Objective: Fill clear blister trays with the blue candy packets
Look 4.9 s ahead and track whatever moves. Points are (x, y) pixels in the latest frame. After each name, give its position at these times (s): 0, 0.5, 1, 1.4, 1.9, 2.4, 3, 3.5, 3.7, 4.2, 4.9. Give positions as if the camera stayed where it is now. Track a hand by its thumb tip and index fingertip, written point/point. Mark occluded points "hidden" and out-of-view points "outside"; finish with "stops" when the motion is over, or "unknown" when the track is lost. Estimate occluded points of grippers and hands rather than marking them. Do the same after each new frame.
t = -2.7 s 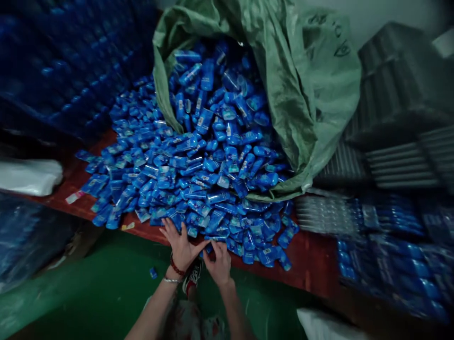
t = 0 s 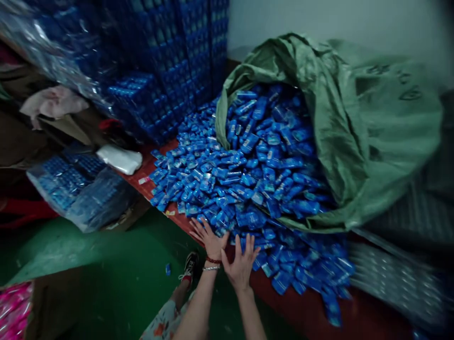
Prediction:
pile of blue candy packets: (231, 189) (219, 179) (216, 185) (217, 174) (219, 169) (220, 171) (213, 168) (214, 171) (213, 166) (215, 172) (215, 173)
left hand: (226, 227)/(198, 216) (200, 212)/(171, 205) (184, 210)/(160, 207) (168, 189)/(154, 187) (174, 174)/(171, 167) (165, 173)/(165, 167) (148, 144)/(144, 140) (156, 144)/(153, 144) (175, 133)/(176, 131) (191, 132)/(192, 134) (115, 126)/(119, 128)
right hand: (223, 249)/(237, 236) (204, 224)/(205, 212) (199, 250)/(198, 232) (190, 231)/(189, 216) (192, 210)/(196, 201) (197, 214)/(199, 207) (192, 211)/(197, 207) (192, 210)/(195, 207) (191, 209)/(194, 207) (191, 210)/(193, 207) (187, 207)/(192, 197)

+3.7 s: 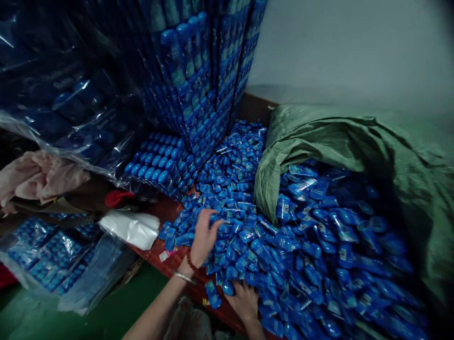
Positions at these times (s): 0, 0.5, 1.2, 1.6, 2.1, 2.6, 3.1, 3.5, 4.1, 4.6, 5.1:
blue candy packet: (213, 295) (213, 295) (213, 295) (213, 295) (213, 295) (217, 329) (218, 335) outside outside outside hidden
left hand: (217, 218)/(215, 211) (223, 195)/(223, 196) (157, 258)/(157, 248) (174, 290)/(175, 278) (216, 309)/(212, 309) (217, 323)/(218, 324) (207, 333)/(210, 316) outside outside unknown
right hand: (228, 289)/(230, 283) (228, 289)/(228, 281) (227, 292)/(228, 274) (235, 313)/(226, 288) (244, 325)/(230, 294) (252, 333)/(240, 311) (235, 311)/(235, 279) outside outside unknown

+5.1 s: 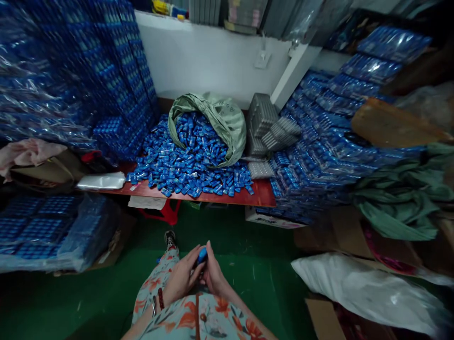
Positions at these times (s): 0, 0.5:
blue candy packet: (202, 255) (204, 206)
left hand: (203, 261)/(206, 247) (191, 205)/(192, 201)
right hand: (209, 241)/(190, 255) (199, 204)/(198, 203)

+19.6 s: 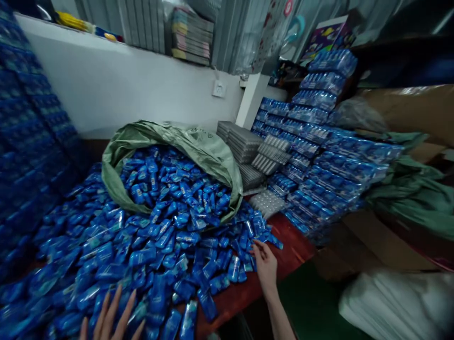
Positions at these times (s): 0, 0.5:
right hand: (255, 245)/(254, 240) (254, 194)/(247, 189)

